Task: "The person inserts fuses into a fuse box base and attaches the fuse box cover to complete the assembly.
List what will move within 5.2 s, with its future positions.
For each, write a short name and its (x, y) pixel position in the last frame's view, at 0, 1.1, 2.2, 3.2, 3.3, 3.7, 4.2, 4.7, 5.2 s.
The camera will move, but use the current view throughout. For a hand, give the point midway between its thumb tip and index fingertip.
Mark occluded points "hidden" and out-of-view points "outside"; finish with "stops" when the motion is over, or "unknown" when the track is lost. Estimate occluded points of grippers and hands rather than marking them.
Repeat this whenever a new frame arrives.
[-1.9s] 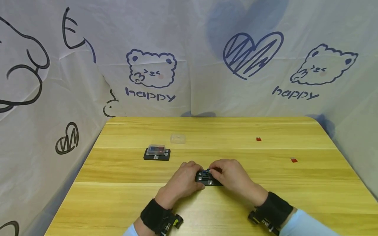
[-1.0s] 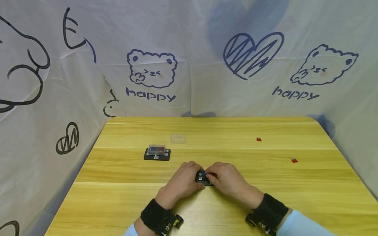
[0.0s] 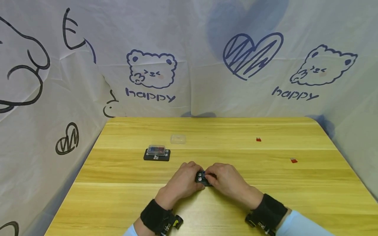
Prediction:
small red blade fuse: (259, 140) (259, 140) (259, 140) (258, 140) (258, 140) (258, 139) (257, 141) (249, 143) (240, 146)
right hand: (203, 173) (203, 173) (205, 174) (245, 144) (249, 140) (252, 137) (253, 140) (254, 144) (237, 146)

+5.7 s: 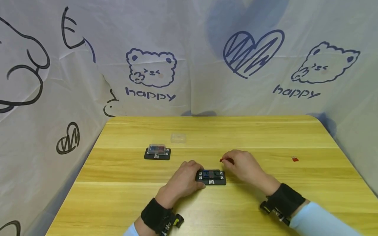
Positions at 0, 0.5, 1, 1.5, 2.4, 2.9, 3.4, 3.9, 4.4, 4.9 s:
small red blade fuse: (221, 160) (216, 168) (216, 169) stops
right hand: (219, 159) (215, 166) (214, 167) (213, 167) (213, 167) (213, 168) (213, 168) (213, 168) (228, 161) (269, 155)

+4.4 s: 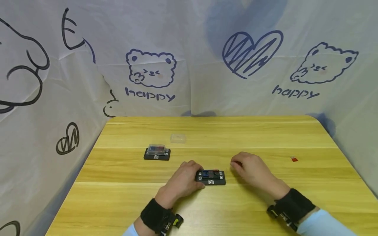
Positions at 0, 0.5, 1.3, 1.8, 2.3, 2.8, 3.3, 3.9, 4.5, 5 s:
small red blade fuse: (295, 159) hidden hidden hidden (233, 165) (216, 173) stops
right hand: (228, 161) (268, 155) (288, 160) (273, 155) (231, 163) (215, 171) stops

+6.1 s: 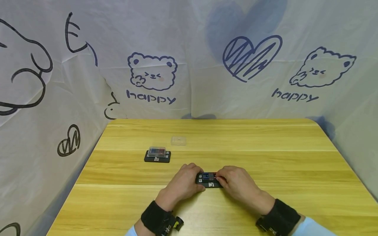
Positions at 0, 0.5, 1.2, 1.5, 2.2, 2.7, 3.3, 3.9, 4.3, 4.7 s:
clear plastic fuse box cover: (178, 141) (178, 141) (178, 141) (178, 141) (178, 141) (178, 141) (182, 141) (182, 142) (183, 144) (192, 148)
left hand: (202, 178) (202, 178) (202, 178) (202, 178) (199, 174) (182, 146) (177, 136) (176, 138) (177, 141) (187, 147)
right hand: (214, 175) (214, 175) (214, 175) (214, 175) (219, 172) (221, 171) (223, 172) (224, 173) (224, 173) (222, 170)

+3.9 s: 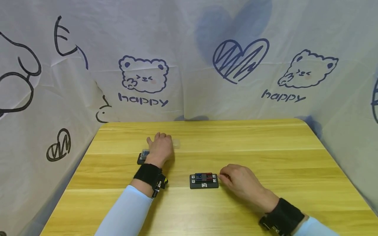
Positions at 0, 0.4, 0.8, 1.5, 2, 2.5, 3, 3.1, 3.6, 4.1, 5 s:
clear plastic fuse box cover: (175, 144) (176, 145) (184, 149) (205, 169) (209, 170) (205, 171) (203, 173) (204, 173) stops
left hand: (169, 140) (170, 142) (180, 149) (201, 167) (198, 171) (193, 178) (193, 179) (193, 179) (193, 179) (193, 178) (194, 170)
right hand: (217, 173) (216, 173) (214, 170) (208, 166) (209, 168) (205, 169) (203, 169) (203, 170) (203, 171) (202, 172) (209, 169)

